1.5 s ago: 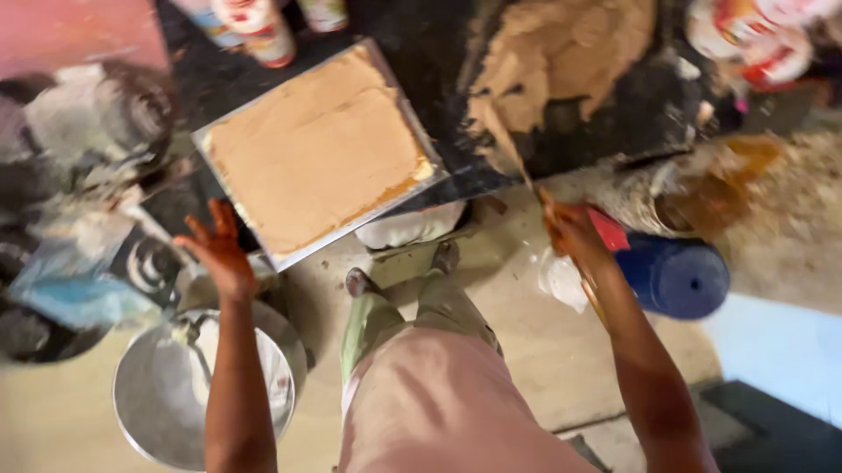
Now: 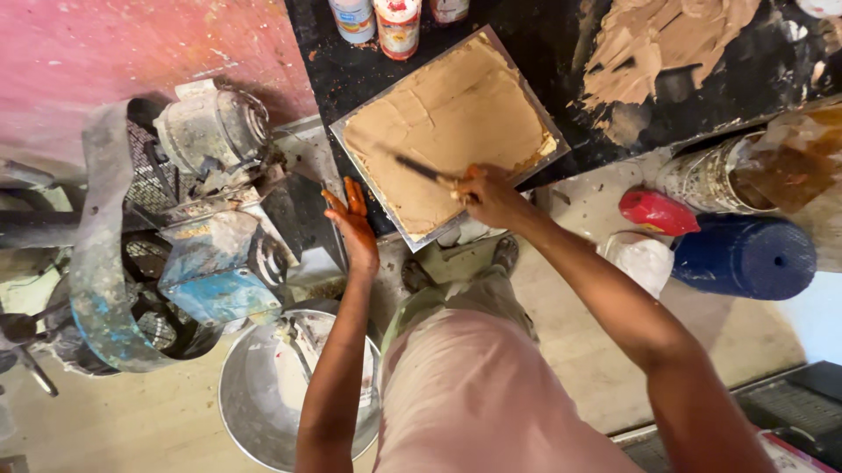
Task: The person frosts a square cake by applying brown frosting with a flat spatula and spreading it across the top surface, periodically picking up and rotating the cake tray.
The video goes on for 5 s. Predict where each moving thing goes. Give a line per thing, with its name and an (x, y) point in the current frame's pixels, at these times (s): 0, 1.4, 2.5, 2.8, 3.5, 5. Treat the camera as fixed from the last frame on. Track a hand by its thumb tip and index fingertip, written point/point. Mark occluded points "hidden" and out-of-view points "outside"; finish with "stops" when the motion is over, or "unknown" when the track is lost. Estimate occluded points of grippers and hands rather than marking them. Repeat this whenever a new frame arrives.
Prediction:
long spatula with wooden handle: (428, 172) (560, 103) (634, 171) (612, 197) (606, 187) outside
left hand: (327, 215)/(322, 189) (323, 215)/(327, 184) (339, 201)/(336, 172) (339, 199)/(335, 170) (337, 200)/(334, 171) (557, 151)/(520, 106)
right hand: (466, 204)/(463, 201) (539, 151)/(531, 143) (594, 227)/(587, 207) (582, 251)/(572, 222) (585, 240)/(574, 227) (689, 137)/(702, 108)

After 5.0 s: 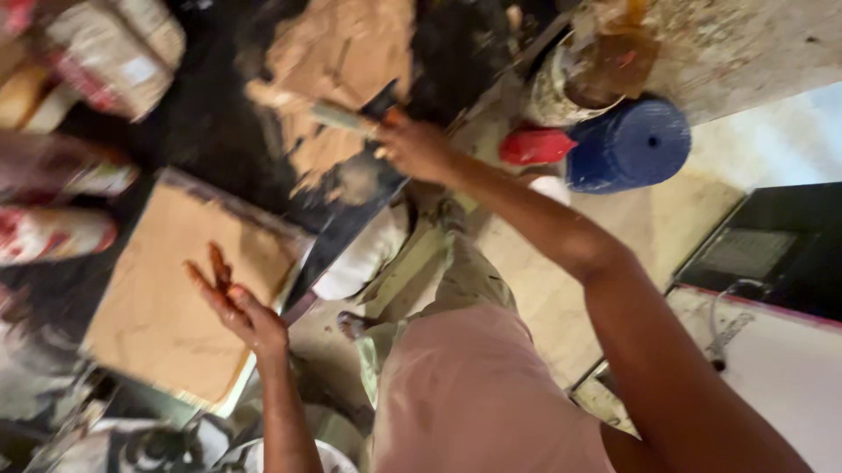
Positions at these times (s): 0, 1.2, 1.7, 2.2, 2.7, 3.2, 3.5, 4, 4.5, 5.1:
long spatula with wooden handle: (355, 122) (422, 99) stops
golden-brown sponge cake layer: hidden outside outside outside outside outside (514, 66) (555, 169) (441, 228) (274, 284)
right hand: (384, 152)/(370, 127) outside outside outside outside (729, 34)/(700, 25) (642, 96)/(612, 74) (707, 179)/(684, 155) (526, 167)/(513, 171) (289, 225)/(267, 208)

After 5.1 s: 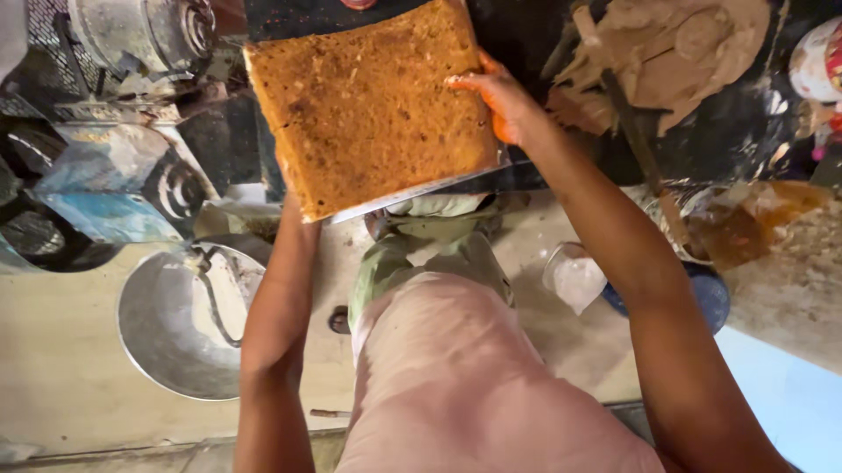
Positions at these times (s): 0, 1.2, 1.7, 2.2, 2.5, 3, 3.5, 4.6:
golden-brown sponge cake layer: (375, 112) (364, 106) (375, 100) (390, 94) (387, 99) (383, 93) (390, 93) (394, 110)
left hand: (290, 122)/(319, 104) (156, 137)/(160, 122) (332, 128)/(281, 92) (368, 142)/(339, 99) (366, 144)/(335, 101) (368, 139)/(338, 99) (369, 133)/(341, 90) (268, 219)/(212, 201)
right hand: (450, 83)/(446, 52) (451, 104)/(461, 58) (456, 119)/(489, 73) (495, 42)/(506, 78) outside/(468, 0) (466, 107)/(502, 106) (601, 156)/(674, 130) (307, 151)/(307, 108)

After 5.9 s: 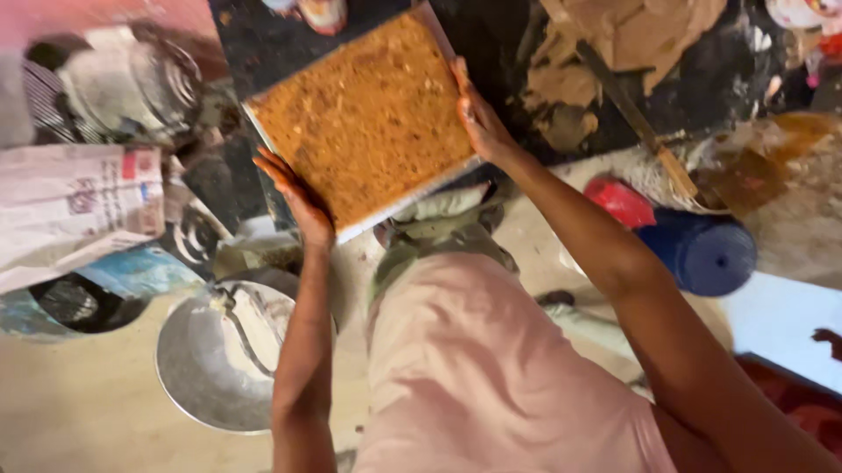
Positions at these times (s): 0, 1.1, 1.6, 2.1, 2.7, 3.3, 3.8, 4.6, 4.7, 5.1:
golden-brown sponge cake layer: (364, 121) (407, 140) (401, 158) (391, 128) (396, 157) (407, 153) (402, 151) (376, 155) (383, 137) (383, 137)
silver cake board with frosted base layer: (367, 126) (367, 126) (367, 126) (389, 130) (396, 150) (405, 149) (387, 145) stops
left hand: (287, 187)/(261, 157) (381, 69)/(377, 59) (380, 80)/(385, 60) (300, 137)/(260, 117) (286, 103)/(252, 78) (290, 101)/(258, 76) (297, 109)/(252, 88) (272, 172)/(215, 157) (217, 193)/(164, 200) (258, 186)/(223, 183)
right hand: (473, 100)/(465, 62) (481, 193)/(512, 178) (463, 190)/(502, 180) (485, 96)/(499, 69) (434, 65)/(415, 46) (466, 29)/(457, 13) (476, 65)/(477, 36) (419, 136)/(418, 77) (407, 131)/(408, 81) (378, 143)/(376, 91)

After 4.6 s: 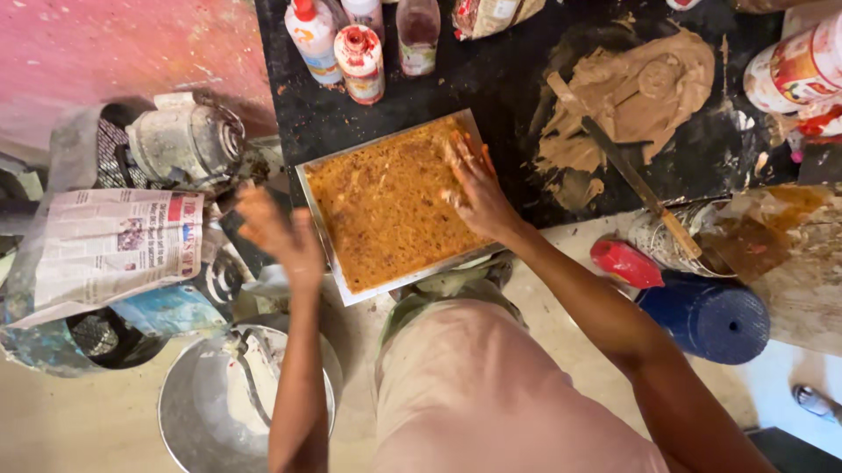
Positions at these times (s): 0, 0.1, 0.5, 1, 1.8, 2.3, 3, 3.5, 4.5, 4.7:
long spatula with wooden handle: (624, 166) (624, 166) (624, 166) (651, 181) (672, 201) (634, 254) (671, 218) (667, 156) (645, 222) (717, 181)
golden-brown sponge cake layer: (397, 204) (419, 187) stops
left hand: (305, 214)/(258, 199) (253, 229)/(204, 233) (287, 225)/(254, 219) (260, 255)/(243, 250) (372, 271)/(384, 258) (489, 293)/(442, 263) (632, 252)/(646, 201) (599, 233)/(602, 187) (569, 214)/(560, 169) (570, 213)/(560, 165)
right hand: (441, 192)/(444, 142) (430, 187)/(434, 145) (404, 196)/(407, 153) (646, 242)/(663, 191) (679, 243)/(678, 212) (632, 280)/(637, 255) (651, 256)/(665, 225) (652, 184)/(670, 161) (653, 274)/(657, 236) (696, 220)/(693, 221)

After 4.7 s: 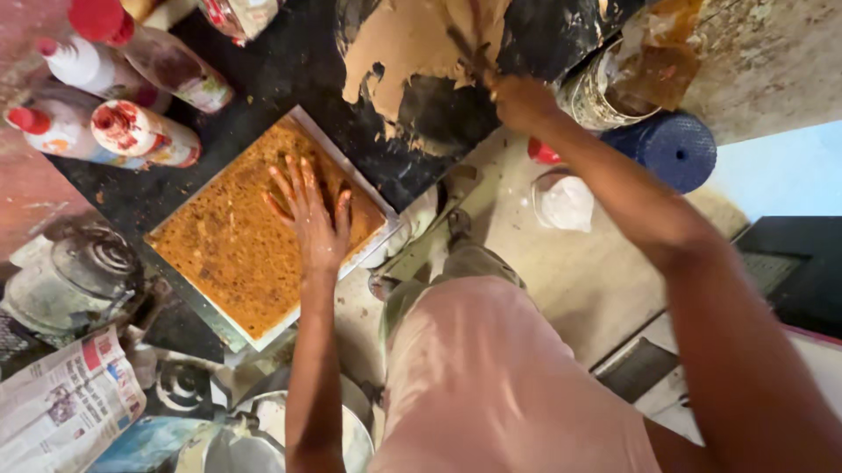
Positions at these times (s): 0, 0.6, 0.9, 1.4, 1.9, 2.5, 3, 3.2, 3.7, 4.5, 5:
long spatula with wooden handle: (479, 66) (495, 32) (500, 56) (505, 72) (431, 184) (452, 117) (447, 125) (454, 159) (454, 92) (414, 80) (459, 170)
left hand: (348, 195)/(303, 162) (365, 188)/(319, 155) (359, 192)/(312, 166) (305, 221)/(253, 201) (276, 236)/(223, 220) (277, 226)/(218, 213) (279, 231)/(221, 228) (276, 232)/(218, 232) (273, 221)/(209, 215) (269, 226)/(201, 222) (214, 293)/(156, 309)
right hand: (489, 110)/(491, 110) (509, 79)/(501, 75) (516, 90)/(499, 77) (533, 107)/(516, 69) (449, 196)/(439, 180) (488, 156)/(467, 126) (462, 144)/(456, 121) (468, 176)/(461, 154) (490, 133)/(465, 103) (433, 101)/(427, 82) (488, 181)/(475, 172)

